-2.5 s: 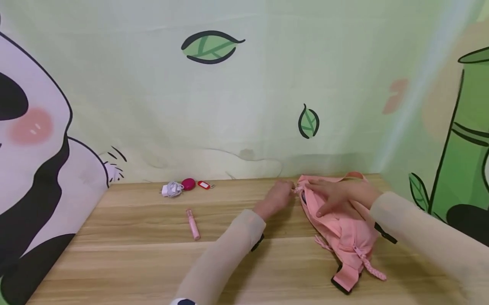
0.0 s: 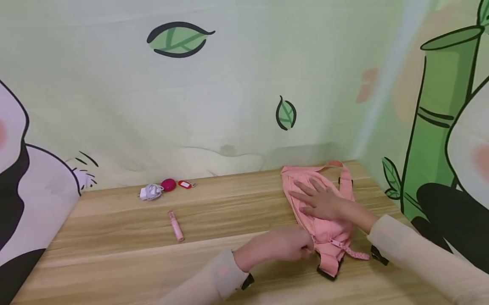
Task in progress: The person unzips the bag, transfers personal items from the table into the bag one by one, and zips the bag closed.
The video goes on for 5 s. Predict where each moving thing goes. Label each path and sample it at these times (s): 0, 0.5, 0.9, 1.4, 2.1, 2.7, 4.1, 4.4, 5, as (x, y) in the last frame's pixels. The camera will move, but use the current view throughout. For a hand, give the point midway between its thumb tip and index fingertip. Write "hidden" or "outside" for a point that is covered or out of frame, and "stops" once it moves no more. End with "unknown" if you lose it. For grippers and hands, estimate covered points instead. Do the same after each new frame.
right hand: (288, 196) (287, 193) (288, 193) (321, 194) (314, 201) (316, 208) (312, 199) (308, 201) (310, 205)

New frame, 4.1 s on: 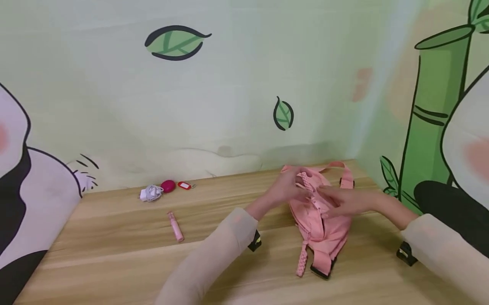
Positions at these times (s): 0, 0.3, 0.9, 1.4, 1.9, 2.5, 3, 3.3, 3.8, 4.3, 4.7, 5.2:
left hand: (303, 183) (305, 184) (289, 164) (283, 162) (271, 153) (285, 171) (278, 166) (259, 173) (202, 204) (183, 222) (181, 219) (176, 220)
right hand: (310, 199) (306, 200) (308, 204) (300, 191) (298, 195) (298, 196) (299, 194) (298, 196) (305, 201) (309, 201) (308, 201) (314, 190)

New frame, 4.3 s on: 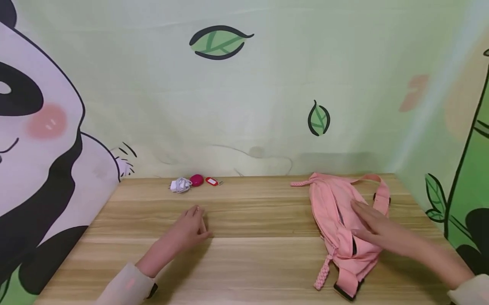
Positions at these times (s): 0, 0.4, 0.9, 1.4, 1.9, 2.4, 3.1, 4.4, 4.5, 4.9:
slim pink tube: (202, 224) (202, 213) (199, 213) (210, 214) (227, 211) (261, 211) (341, 202) (351, 211) (352, 211) hidden
left hand: (209, 217) (207, 214) (202, 214) (212, 210) (222, 209) (253, 207) (323, 199) (335, 197) (336, 198) (342, 199)
right hand: (340, 211) (338, 211) (346, 200) (347, 198) (347, 200) (352, 198) (351, 194) (350, 195) stops

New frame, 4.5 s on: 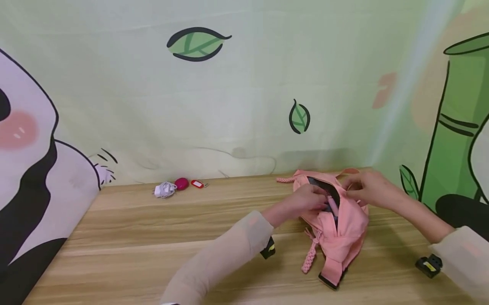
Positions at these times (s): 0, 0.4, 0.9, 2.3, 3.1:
left hand: (318, 193) (325, 194) (314, 193) (173, 184) unknown

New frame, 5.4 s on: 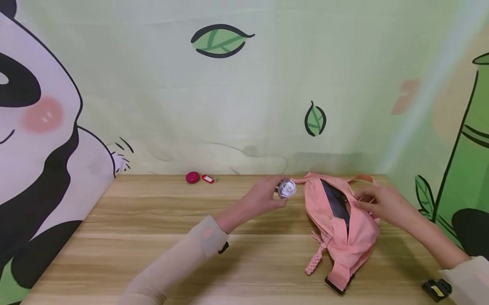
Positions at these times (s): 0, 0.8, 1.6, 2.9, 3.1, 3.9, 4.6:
white charger with coiled cable: (287, 189) (327, 201) (339, 202) (335, 193) stops
left hand: (283, 188) (320, 197) (318, 203) (298, 198) (271, 192) (211, 186) (200, 179)

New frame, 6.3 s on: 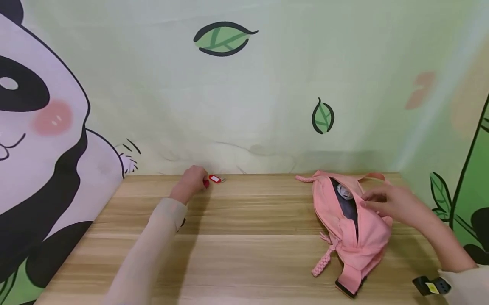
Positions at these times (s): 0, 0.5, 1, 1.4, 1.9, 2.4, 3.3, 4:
round magenta case: (206, 182) (208, 183) (212, 187) (251, 199) (286, 201) (316, 204) (346, 207) (350, 205)
left hand: (204, 183) (206, 183) (211, 186) (248, 197) (283, 200) (312, 202) (338, 204) (332, 209)

